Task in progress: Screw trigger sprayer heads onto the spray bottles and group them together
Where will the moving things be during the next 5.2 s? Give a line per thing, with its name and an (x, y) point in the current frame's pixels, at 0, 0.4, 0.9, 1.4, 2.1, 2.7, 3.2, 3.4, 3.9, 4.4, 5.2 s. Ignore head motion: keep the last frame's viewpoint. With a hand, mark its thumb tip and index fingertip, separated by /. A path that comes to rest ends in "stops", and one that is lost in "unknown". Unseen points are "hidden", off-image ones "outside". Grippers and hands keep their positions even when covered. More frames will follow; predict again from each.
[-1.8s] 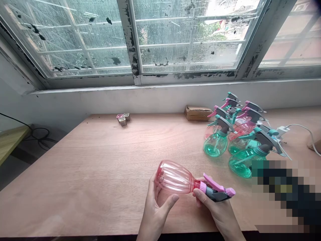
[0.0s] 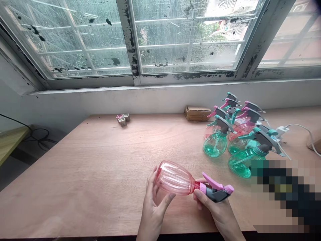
left hand: (171, 189)/(159, 169) (176, 195)/(160, 169) (172, 190)/(159, 169) (171, 188)/(159, 169) (171, 188)/(159, 169) (176, 193)/(158, 170) (173, 189)/(159, 169) (175, 192)/(160, 170) (172, 189)/(160, 171) (173, 190)/(160, 170) (174, 191)/(160, 169)

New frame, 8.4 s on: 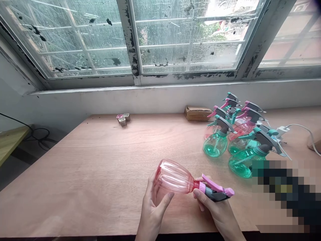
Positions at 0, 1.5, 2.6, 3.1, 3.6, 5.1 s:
right hand: (193, 188)/(194, 183) (189, 193)/(192, 190) (193, 189)/(194, 178) (193, 188)/(193, 179) (194, 188)/(194, 183) (194, 188)/(194, 182)

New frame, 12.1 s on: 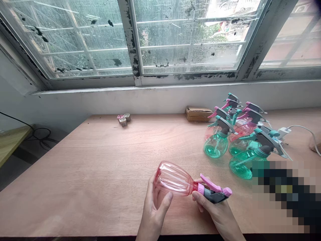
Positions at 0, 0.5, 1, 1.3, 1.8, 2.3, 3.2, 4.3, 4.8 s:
left hand: (170, 189)/(161, 168) (170, 190)/(161, 169) (171, 191)/(161, 168) (170, 190)/(160, 168) (169, 190)/(160, 169) (170, 190)/(160, 170) (170, 192)/(160, 170) (171, 188)/(163, 168) (164, 185)/(161, 172)
right hand: (192, 190)/(192, 185) (194, 189)/(195, 177) (193, 190)/(193, 183) (192, 192)/(193, 187) (191, 192)/(193, 186) (194, 189)/(195, 179) (193, 191)/(193, 185) (196, 188)/(198, 178) (194, 191)/(197, 180)

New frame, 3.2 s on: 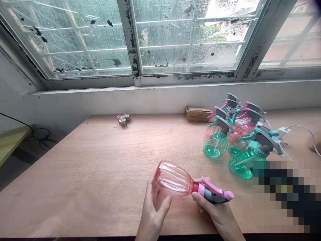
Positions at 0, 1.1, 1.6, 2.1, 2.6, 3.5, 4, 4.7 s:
left hand: (170, 192)/(160, 170) (171, 189)/(163, 168) (164, 185)/(160, 172) (169, 187)/(161, 170) (168, 188)/(159, 172) (170, 189)/(163, 172) (167, 184)/(164, 171) (169, 186)/(163, 173)
right hand: (192, 191)/(193, 185) (196, 188)/(198, 178) (194, 191)/(197, 180) (195, 189)/(197, 181) (191, 193)/(192, 186) (197, 188)/(198, 181) stops

